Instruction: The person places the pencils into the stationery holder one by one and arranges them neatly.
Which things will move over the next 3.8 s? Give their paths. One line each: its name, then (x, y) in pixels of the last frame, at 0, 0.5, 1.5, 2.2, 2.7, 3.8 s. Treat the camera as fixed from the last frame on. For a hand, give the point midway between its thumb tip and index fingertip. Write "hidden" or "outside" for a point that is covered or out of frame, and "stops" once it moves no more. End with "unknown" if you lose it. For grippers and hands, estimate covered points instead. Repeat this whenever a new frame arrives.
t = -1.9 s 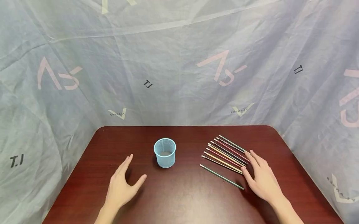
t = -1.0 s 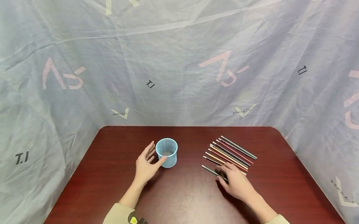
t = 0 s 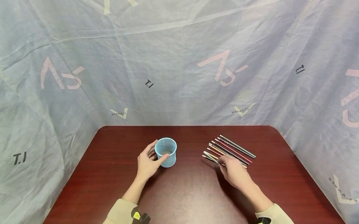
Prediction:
green pencil: (222, 167) (218, 149) (192, 126) (167, 131) (162, 140) (160, 143)
right hand: (221, 164) (220, 148) (193, 125) (168, 130) (164, 139) (162, 142)

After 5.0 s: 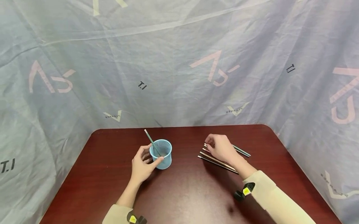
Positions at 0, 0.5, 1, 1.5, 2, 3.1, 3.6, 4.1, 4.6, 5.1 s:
black pencil: (218, 165) (218, 165) (218, 166) (215, 160) (208, 143) (185, 127) (175, 125) (167, 132) (162, 140) (159, 142)
right hand: (209, 144) (214, 158) (213, 162) (211, 157) (206, 140) (186, 122) (177, 121) (169, 128) (162, 136) (159, 138)

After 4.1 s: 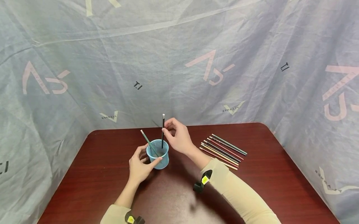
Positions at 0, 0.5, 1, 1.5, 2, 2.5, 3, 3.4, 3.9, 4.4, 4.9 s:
black pencil: (163, 131) (159, 140) (155, 141) (152, 144) stops
right hand: (165, 128) (159, 135) (155, 138) (153, 140) (153, 141) (159, 133) (170, 125) (184, 121) (200, 125) (209, 136) (213, 145)

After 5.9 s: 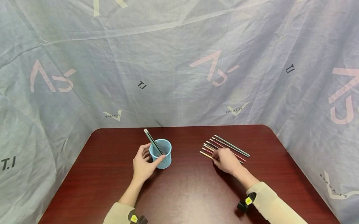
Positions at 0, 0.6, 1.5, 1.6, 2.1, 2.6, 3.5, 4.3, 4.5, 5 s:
yellow pencil: (219, 161) (217, 158) (202, 141) (200, 139) (193, 131) (184, 126) (167, 126) (162, 138) (161, 138) (158, 140)
right hand: (215, 159) (213, 154) (202, 138) (200, 136) (194, 128) (186, 122) (169, 125) (163, 135) (162, 136) (159, 139)

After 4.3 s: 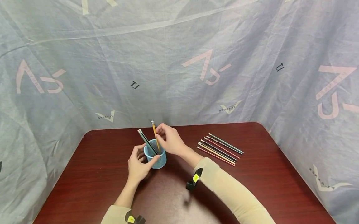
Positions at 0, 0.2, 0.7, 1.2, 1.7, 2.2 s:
yellow pencil: (156, 138) (156, 138) (152, 140) stops
right hand: (157, 134) (156, 136) (154, 139) (153, 140) (153, 140) (166, 130)

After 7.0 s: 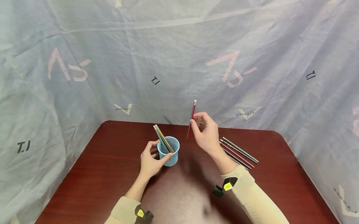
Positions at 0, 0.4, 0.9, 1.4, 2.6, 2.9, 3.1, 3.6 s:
red pencil: hidden (179, 125) (173, 132) (171, 135) (167, 137) stops

